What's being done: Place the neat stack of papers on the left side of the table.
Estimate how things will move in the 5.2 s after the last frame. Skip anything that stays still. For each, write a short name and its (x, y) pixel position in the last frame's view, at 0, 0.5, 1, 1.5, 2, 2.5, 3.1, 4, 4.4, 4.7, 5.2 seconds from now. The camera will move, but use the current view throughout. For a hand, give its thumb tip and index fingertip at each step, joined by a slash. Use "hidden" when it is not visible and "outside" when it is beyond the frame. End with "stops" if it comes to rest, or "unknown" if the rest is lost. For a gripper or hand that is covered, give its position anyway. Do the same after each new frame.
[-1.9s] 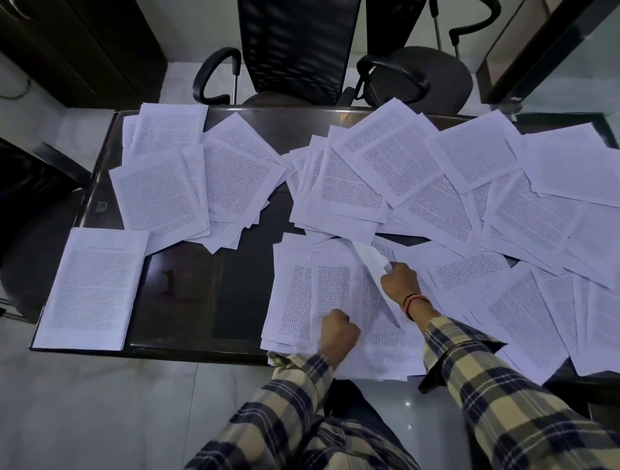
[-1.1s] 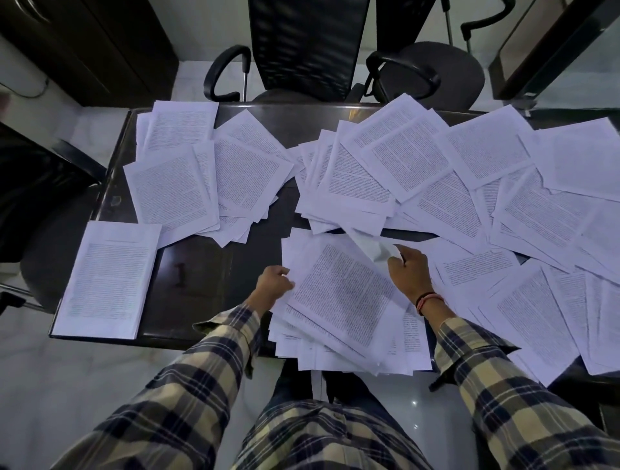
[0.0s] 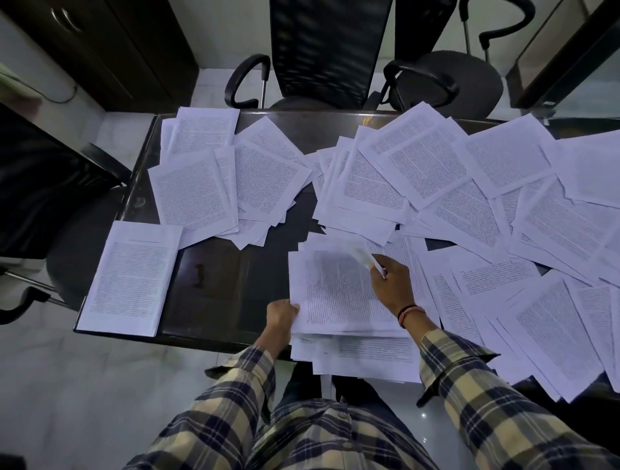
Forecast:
stack of printed papers: (344, 296) (341, 303) (339, 311) (358, 308) (347, 305) (364, 303) (363, 293) (355, 291) (364, 289) (364, 286) (370, 286)
left hand: (297, 310)/(300, 306) (306, 332)/(311, 327) (292, 265)/(304, 259) (315, 262)/(313, 256) (311, 260)/(309, 278) (332, 296)/(306, 295) (336, 287)/(312, 280) (321, 273)/(308, 261) (337, 281)/(316, 263) (344, 290)/(309, 275) (342, 288)/(308, 280)
right hand: (372, 265)/(366, 262) (366, 269)/(362, 266) (373, 289)/(366, 288) (378, 348)/(372, 356) (399, 338)/(373, 339) (413, 310)/(438, 324) (393, 305)/(418, 315) (395, 309)/(389, 305) (405, 314)/(399, 313) (399, 318)/(395, 316) (399, 320)/(393, 322)

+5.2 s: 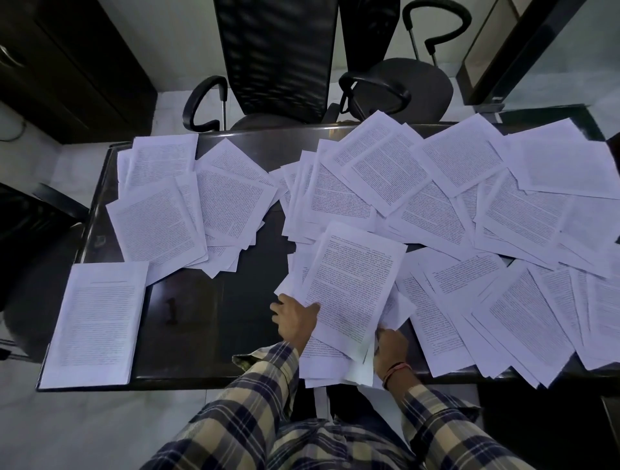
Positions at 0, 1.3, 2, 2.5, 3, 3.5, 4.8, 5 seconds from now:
stack of printed papers: (347, 298) (346, 304) (342, 317) (341, 314) (324, 237) (321, 259) (323, 251) (323, 251)
left hand: (319, 305)/(284, 301) (309, 311)/(300, 314) (320, 317)/(296, 311) (314, 327)/(313, 313) (301, 254)/(287, 234) (301, 235)/(291, 238) (300, 231)/(293, 238) (301, 220)/(293, 231)
right hand: (379, 329)/(374, 331) (389, 318)/(406, 313) (375, 314)/(386, 326) (355, 322)/(361, 306) (350, 250)/(359, 235) (347, 239)/(353, 246) (345, 221)/(353, 219) (348, 218)/(359, 206)

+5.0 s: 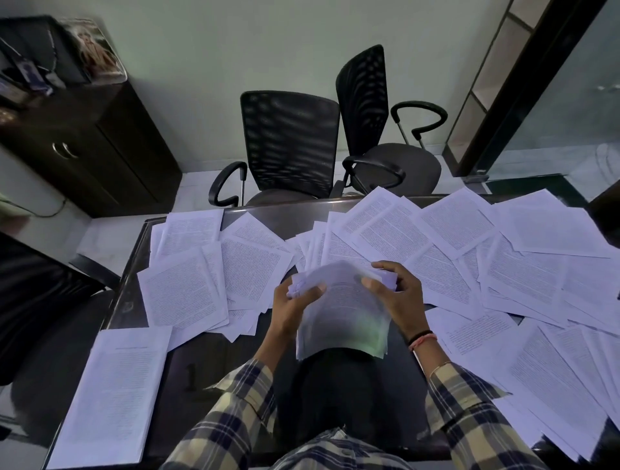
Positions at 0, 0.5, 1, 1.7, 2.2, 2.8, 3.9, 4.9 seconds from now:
stack of printed papers: (344, 310) (348, 316) (347, 321) (348, 327) (345, 327) (351, 316) (359, 327) (349, 312)
left hand: (323, 282)/(315, 292) (309, 272)/(315, 288) (314, 286)/(316, 290) (319, 290)/(318, 298) (329, 320)/(320, 304) (295, 319)/(291, 324) (339, 321)/(326, 317) (318, 322)/(320, 321)
right hand: (364, 280)/(373, 269) (389, 279)/(384, 292) (382, 284)/(385, 301) (383, 284)/(381, 303) (366, 302)/(370, 302) (382, 301)/(389, 305) (384, 325)/(379, 324) (376, 322)/(375, 309)

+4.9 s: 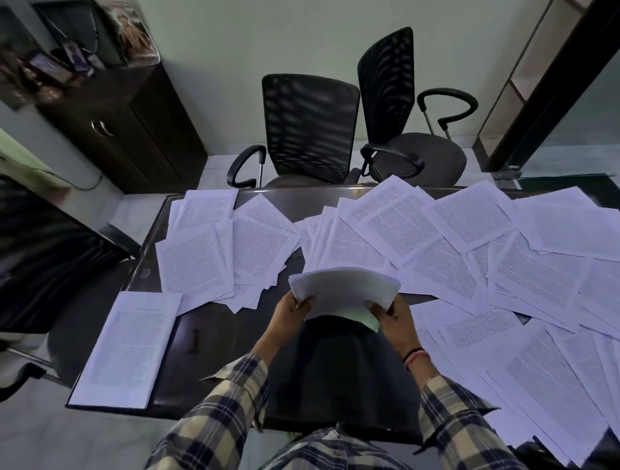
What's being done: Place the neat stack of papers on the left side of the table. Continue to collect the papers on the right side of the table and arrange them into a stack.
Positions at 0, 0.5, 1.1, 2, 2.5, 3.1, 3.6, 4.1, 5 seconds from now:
stack of printed papers: (344, 294) (276, 290) (145, 347) (142, 330) stops
bundle of printed paper sheets: (518, 370) (518, 370) (518, 370) (518, 370) (518, 370) (518, 370) (511, 368) (521, 369) (504, 372)
left hand: (312, 299)/(314, 299) (234, 297)/(234, 301) (91, 339)/(93, 339) (182, 311)/(187, 306) (321, 345)/(324, 343) (418, 343)/(408, 340) (447, 334)/(433, 336) (476, 347)/(462, 343) (450, 336)/(441, 335)
right hand: (368, 304)/(369, 292) (300, 297)/(300, 289) (157, 341)/(158, 345) (215, 323)/(212, 329) (362, 366)/(355, 368) (497, 402)/(493, 404) (568, 403)/(606, 449) (546, 406)/(577, 431) (547, 408)/(545, 411)

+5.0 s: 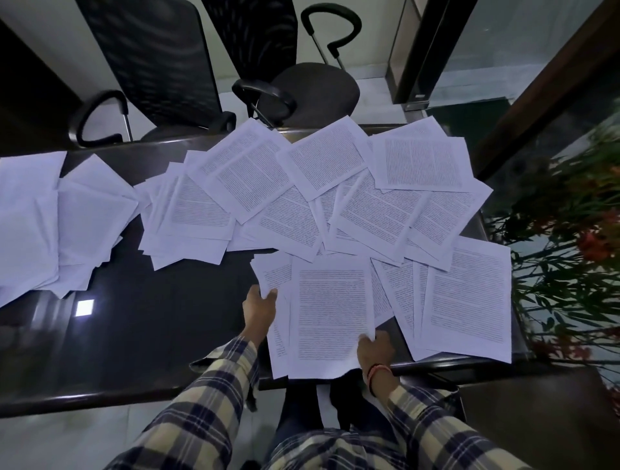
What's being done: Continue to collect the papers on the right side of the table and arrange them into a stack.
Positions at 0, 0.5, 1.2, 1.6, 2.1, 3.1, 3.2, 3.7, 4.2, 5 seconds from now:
bundle of printed paper sheets: (325, 315) (336, 316) (328, 301) (313, 318) (302, 316) (318, 291) (320, 291) (338, 304) (350, 311) (336, 311)
left hand: (274, 290)/(269, 290) (308, 290)/(301, 283) (306, 308)/(295, 298) (271, 307)/(263, 318) (267, 307)/(232, 318) (308, 303)/(299, 295) (313, 303)/(306, 297) (334, 317)/(337, 312) (335, 315)/(332, 306) (321, 296)/(312, 291)
right hand: (363, 339)/(364, 341) (366, 347)/(366, 351) (348, 310)/(375, 329) (341, 320)/(340, 315) (325, 285)/(334, 278) (461, 296)/(516, 304) (455, 295)/(509, 304) (419, 303)/(457, 287) (379, 303)/(385, 304) (370, 302)/(370, 298)

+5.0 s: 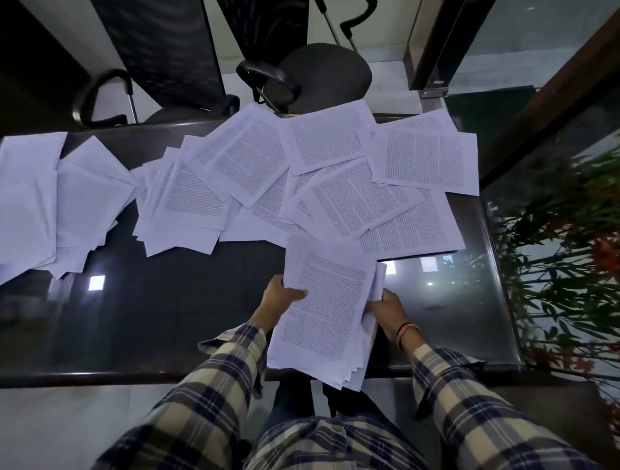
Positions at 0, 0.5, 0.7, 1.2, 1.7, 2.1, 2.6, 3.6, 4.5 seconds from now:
bundle of printed paper sheets: (325, 308) (299, 306) (276, 283) (243, 250) (233, 248) (221, 265) (222, 263) (232, 254) (240, 253)
left hand: (308, 294)/(300, 287) (276, 312)/(275, 297) (250, 291)/(251, 272) (224, 261)/(219, 241) (209, 252)/(208, 247) (177, 238)/(190, 258) (179, 225)/(185, 253) (202, 244)/(197, 247) (207, 244)/(200, 260)
right hand: (358, 302)/(360, 297) (350, 284)/(330, 289) (304, 289)/(308, 265) (267, 254)/(270, 229) (251, 257)/(256, 243) (249, 252)/(253, 251) (263, 224)/(260, 246) (266, 225)/(263, 231) (265, 241)/(264, 245)

